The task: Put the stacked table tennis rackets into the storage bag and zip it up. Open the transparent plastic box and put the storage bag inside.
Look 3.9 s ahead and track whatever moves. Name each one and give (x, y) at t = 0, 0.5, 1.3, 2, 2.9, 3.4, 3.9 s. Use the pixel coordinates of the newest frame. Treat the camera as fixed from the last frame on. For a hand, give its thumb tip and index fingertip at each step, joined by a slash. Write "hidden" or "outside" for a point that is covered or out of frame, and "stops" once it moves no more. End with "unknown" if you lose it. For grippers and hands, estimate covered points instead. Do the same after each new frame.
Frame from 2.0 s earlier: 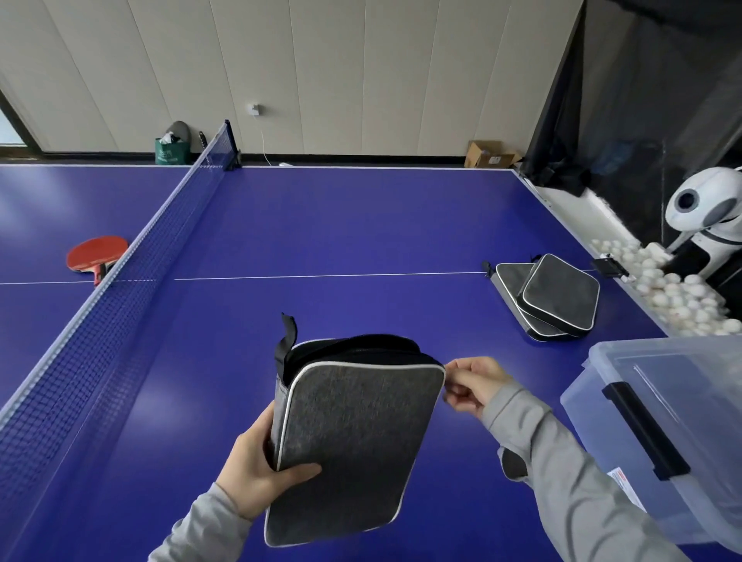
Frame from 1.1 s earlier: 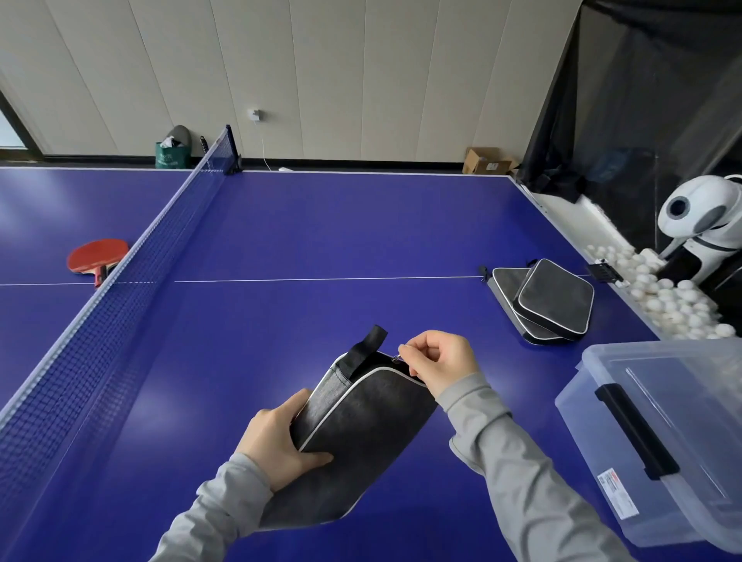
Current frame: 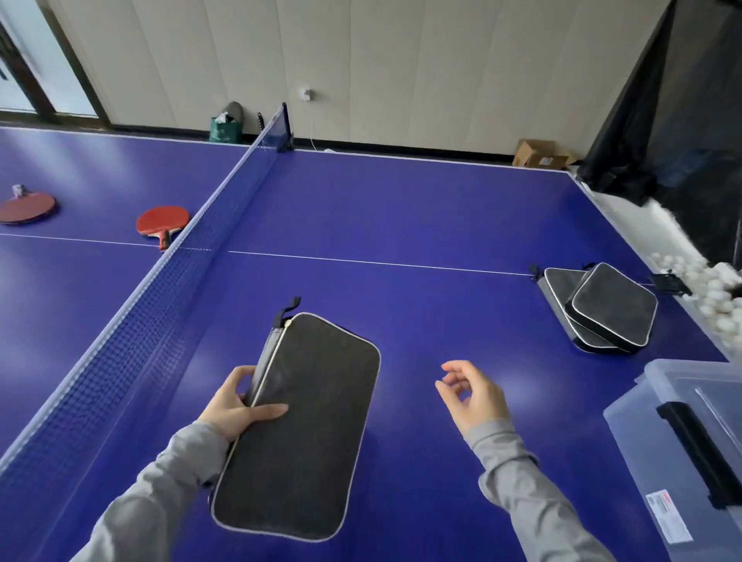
gray zippered racket bag: (299, 426) (184, 456) (175, 473) (186, 421) stops
transparent plastic box lid: (707, 417) (707, 417) (707, 417) (707, 417) (707, 417) (707, 417) outside
left hand: (282, 419)/(267, 382) (157, 441)/(148, 418) (156, 450)/(141, 424) (462, 484)/(450, 433) outside outside/(685, 394) outside/(685, 437)
right hand: (438, 384)/(442, 371) (385, 471)/(396, 435) (376, 512)/(390, 469) (550, 550)/(568, 503) outside outside outside

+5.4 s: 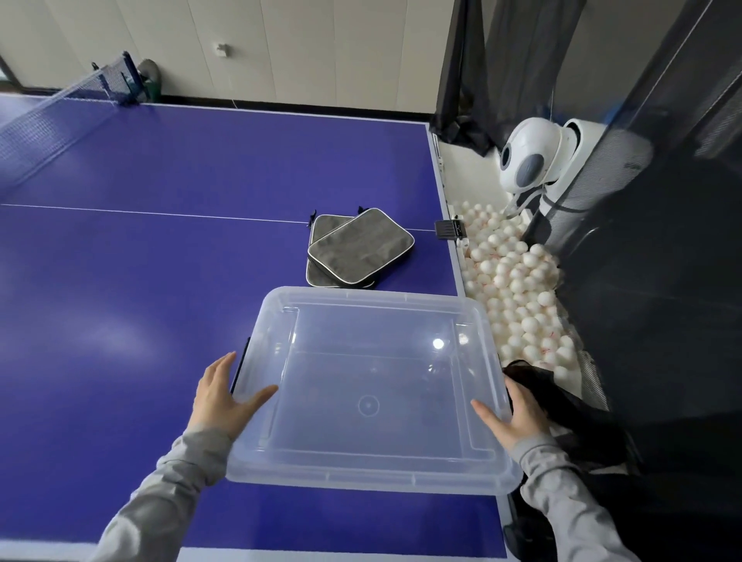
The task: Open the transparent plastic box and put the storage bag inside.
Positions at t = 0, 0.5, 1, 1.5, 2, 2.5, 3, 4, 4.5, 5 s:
transparent plastic box lid: (371, 388) (373, 378) (303, 286) (150, 234) (176, 247) (193, 256) stops
left hand: (274, 389)/(235, 353) (275, 387)/(241, 349) (205, 317)/(157, 275) (69, 257)/(41, 230) (117, 257)/(99, 242) (140, 265)/(121, 250) (131, 271)/(112, 255) outside outside outside
right hand: (473, 404)/(493, 377) (475, 394)/(504, 362) (405, 298)/(442, 269) (235, 244)/(272, 227) (233, 256)/(266, 247) (247, 267)/(275, 260) (238, 274)/(268, 260) outside/(32, 331) outside outside

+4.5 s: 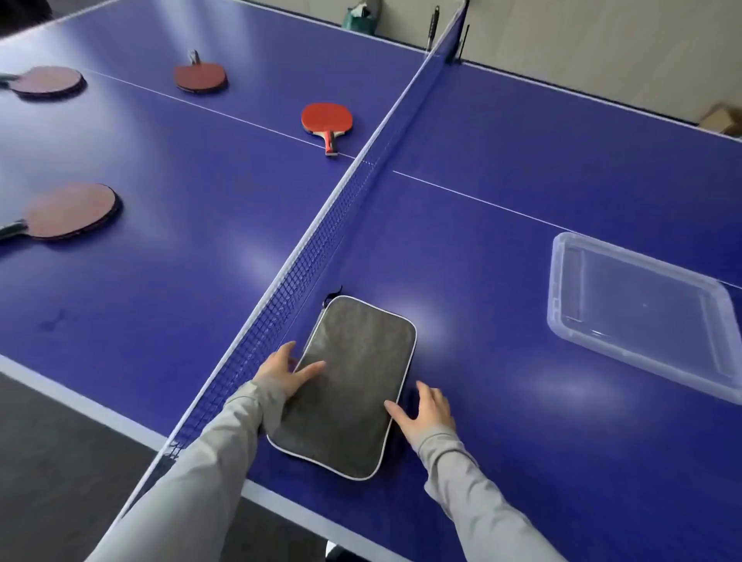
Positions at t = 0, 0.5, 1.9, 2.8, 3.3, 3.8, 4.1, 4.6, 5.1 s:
gray zippered racket bag: (345, 385) (350, 384) outside outside outside outside outside outside outside
left hand: (324, 366)/(294, 343) (338, 366)/(313, 344) outside outside outside outside outside outside outside
right hand: (387, 399)/(419, 379) (379, 392)/(406, 372) outside outside outside outside outside outside outside

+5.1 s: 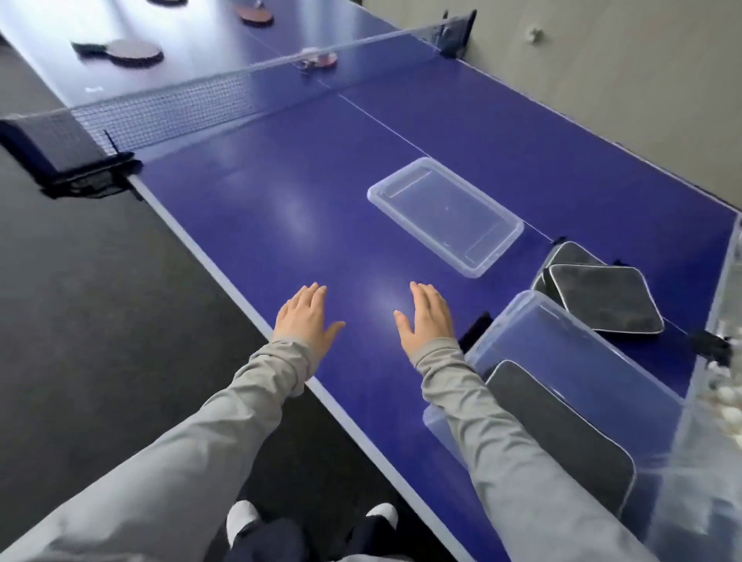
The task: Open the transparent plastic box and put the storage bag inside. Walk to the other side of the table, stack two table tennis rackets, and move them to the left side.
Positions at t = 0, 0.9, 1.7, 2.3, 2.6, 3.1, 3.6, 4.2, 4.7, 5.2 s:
left hand: (342, 316)/(320, 281) outside outside outside outside (18, 70)/(35, 66) (99, 52)/(117, 48) (198, 61)/(207, 50) (216, 69)/(224, 65) (218, 72)/(225, 66)
right hand: (398, 309)/(414, 280) (110, 342)/(121, 320) outside outside outside (43, 84)/(65, 89) (111, 75)/(133, 82) (216, 73)/(234, 78) (284, 63)/(300, 66) (307, 67)/(315, 72)

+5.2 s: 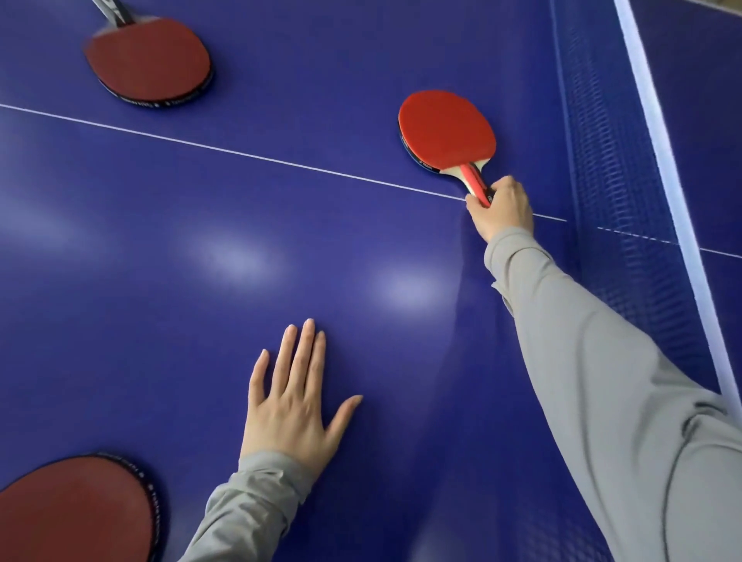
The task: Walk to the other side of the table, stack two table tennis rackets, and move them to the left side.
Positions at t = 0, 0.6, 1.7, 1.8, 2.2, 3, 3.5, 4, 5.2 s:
bright red racket with red-black handle: (448, 133) (466, 242) outside outside outside outside outside outside outside
dark red racket with black-gray handle: (75, 516) (75, 516) (102, 526) (102, 541) outside outside hidden hidden outside
left hand: (351, 392)/(313, 336) (350, 393)/(316, 338) outside outside outside outside outside outside outside
right hand: (472, 192)/(492, 192) (467, 347)/(490, 355) outside outside outside outside outside outside outside

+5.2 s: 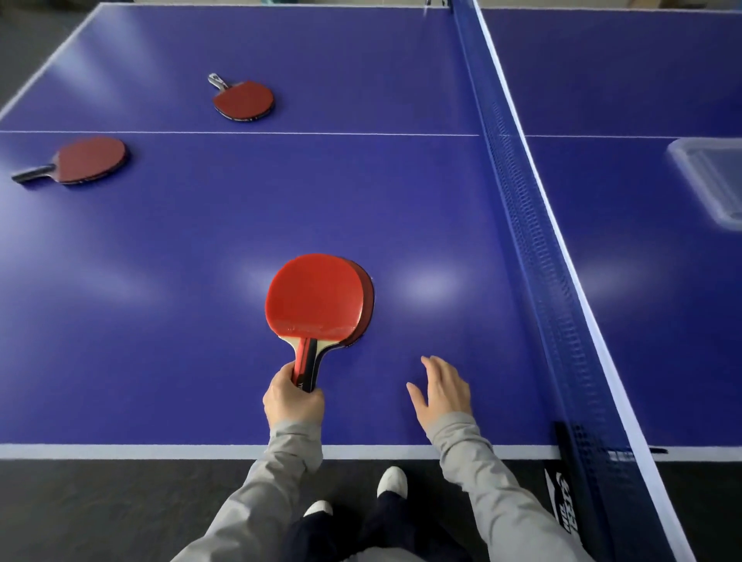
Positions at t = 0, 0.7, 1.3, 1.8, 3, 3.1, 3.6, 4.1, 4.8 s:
bright red racket with red-black handle: (315, 300) (381, 357) outside outside outside outside (669, 332) (590, 302) (586, 303)
dark red racket with black-gray handle: (366, 304) (444, 396) outside outside outside outside (711, 325) (632, 296) hidden
left hand: (309, 391)/(312, 383) (322, 457)/(328, 439) outside outside outside outside (696, 425)/(695, 423) (614, 381)/(610, 372) (609, 377)/(585, 355)
right hand: (410, 379)/(424, 352) (436, 521)/(468, 487) outside outside outside outside outside (738, 373)/(725, 341) (728, 373)/(713, 343)

